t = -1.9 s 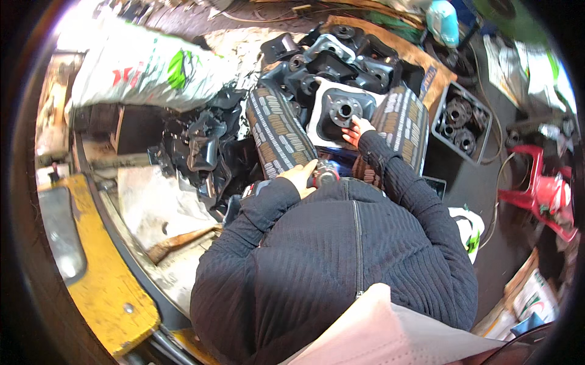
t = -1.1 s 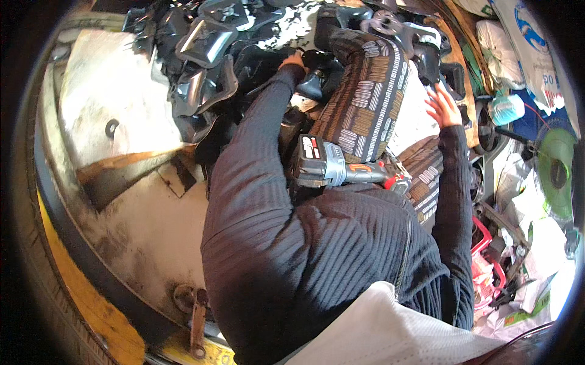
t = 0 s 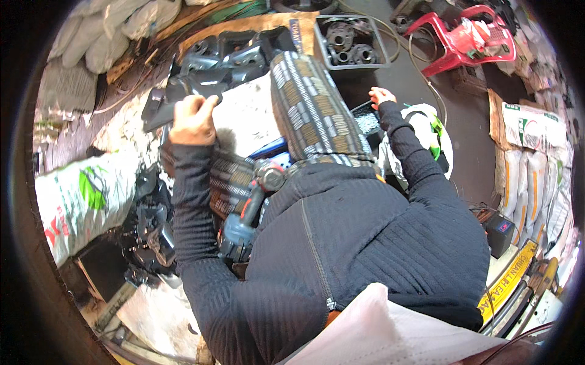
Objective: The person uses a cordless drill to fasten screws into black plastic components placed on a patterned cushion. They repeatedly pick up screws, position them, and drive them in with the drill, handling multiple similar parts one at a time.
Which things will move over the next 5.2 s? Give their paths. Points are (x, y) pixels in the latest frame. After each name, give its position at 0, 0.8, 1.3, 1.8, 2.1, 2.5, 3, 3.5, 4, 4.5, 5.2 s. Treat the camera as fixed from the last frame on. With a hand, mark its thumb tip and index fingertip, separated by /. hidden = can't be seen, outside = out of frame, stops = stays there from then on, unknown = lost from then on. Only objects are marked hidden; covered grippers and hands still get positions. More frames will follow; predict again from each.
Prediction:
blue and red cordless drill: (253, 203) (253, 203) (253, 203) (253, 203) (253, 203) (253, 203) (253, 203) (253, 203) (253, 203) (253, 203) (262, 185)
black plastic horn body: (183, 99) (252, 111) (251, 120) (249, 112) (245, 114) stops
round black flange with holes: hidden (339, 40) (245, 109) stops
left hand: (205, 111)/(216, 98) (231, 109)/(228, 110) (231, 117)/(225, 107) (235, 118)/(224, 115) (216, 126)/(202, 121) (211, 139)/(195, 133) (211, 138)/(194, 131) (212, 140)/(196, 132) (214, 137)/(199, 129) (213, 137)/(205, 128) (268, 204)/(248, 178)
right hand: (372, 90)/(372, 87) (347, 43)/(352, 41) (252, 92)/(253, 93) (323, 60)/(319, 53) (368, 117)/(368, 113) (369, 124)/(371, 121) (373, 119)/(376, 110) (354, 120)/(354, 117) (357, 122)/(356, 119) (364, 115)/(359, 117) (363, 114)/(360, 115)

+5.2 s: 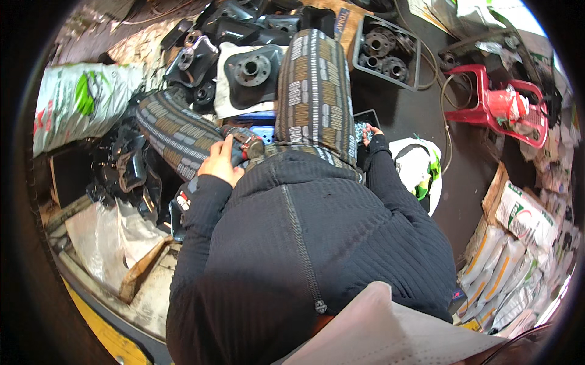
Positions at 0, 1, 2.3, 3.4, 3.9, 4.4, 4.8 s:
blue and red cordless drill: (239, 148) (205, 129) (193, 136) (181, 127) (204, 138) (219, 124) (220, 119)
handful of silver screws: (366, 133) (283, 87) (258, 93) (266, 92) (335, 101) hidden hidden
left hand: (237, 168)/(228, 135) (224, 158)/(221, 132) (207, 155)/(198, 133) (195, 146)/(195, 134) (215, 157)/(217, 136) (228, 134)/(238, 116) (224, 124)/(234, 104)
right hand: (370, 126)/(367, 125) (288, 61)/(260, 67) (252, 73)/(228, 86) (259, 71)/(249, 77) (332, 77)/(318, 77) (446, 234)/(442, 234) (425, 296)/(422, 296)

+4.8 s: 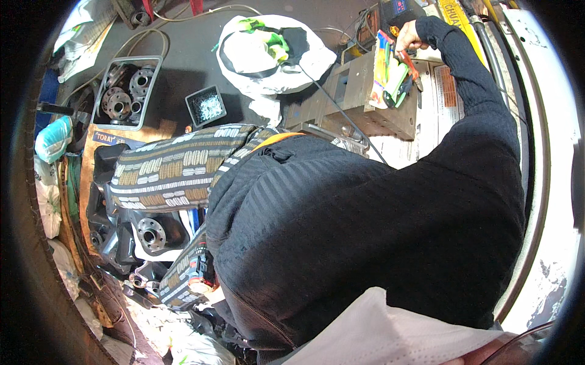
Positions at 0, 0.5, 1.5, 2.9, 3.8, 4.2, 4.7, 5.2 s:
blue and red cordless drill: (202, 267) (206, 266) (222, 294) (225, 297) (173, 292) (167, 288) (165, 297) (155, 293)
handful of silver screws: hidden hidden (177, 240) (187, 226) (185, 215) hidden hidden hidden
left hand: (206, 264)/(187, 257) (210, 269)/(190, 264) (233, 286)/(220, 289) (241, 289)/(207, 296) (186, 284)/(173, 287) (180, 279)/(166, 284) (176, 288)/(165, 292) (168, 285)/(157, 286)
right hand: (401, 50)/(400, 53) (346, 20)/(347, 25) (164, 242)/(162, 252) (182, 242)/(186, 246) (175, 217)/(179, 221) (166, 224)/(174, 224) (164, 232)/(167, 226) (166, 233)/(170, 227)

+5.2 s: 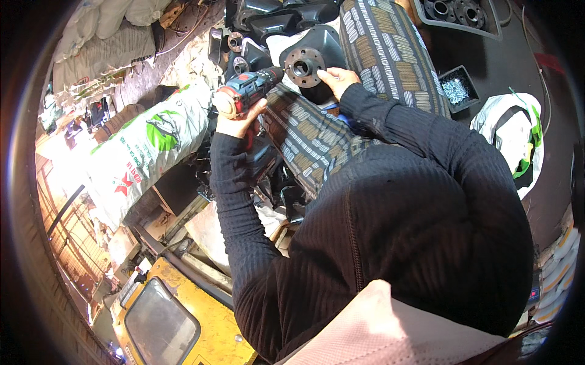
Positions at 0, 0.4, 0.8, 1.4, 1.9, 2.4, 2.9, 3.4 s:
blue and red cordless drill: (246, 91) (252, 76) (254, 78) (252, 125) (283, 138) (275, 137) (281, 145) (285, 135)
handful of silver screws: hidden hidden hidden (347, 94) (347, 98) (345, 105) (341, 102) (341, 104)
left hand: (265, 105)/(255, 90) (268, 93)/(257, 74) (273, 94)/(264, 74) (275, 145)/(267, 126) (304, 152)/(296, 136) (297, 151)/(288, 134) (303, 158)/(292, 143) (305, 148)/(299, 129)
right hand: (319, 74)/(324, 73) (324, 75)/(327, 79) (326, 79)/(332, 84) (342, 75)/(325, 82) (338, 83)/(321, 87) (328, 91)/(317, 95) (327, 83)/(316, 93) (329, 89)/(321, 92)

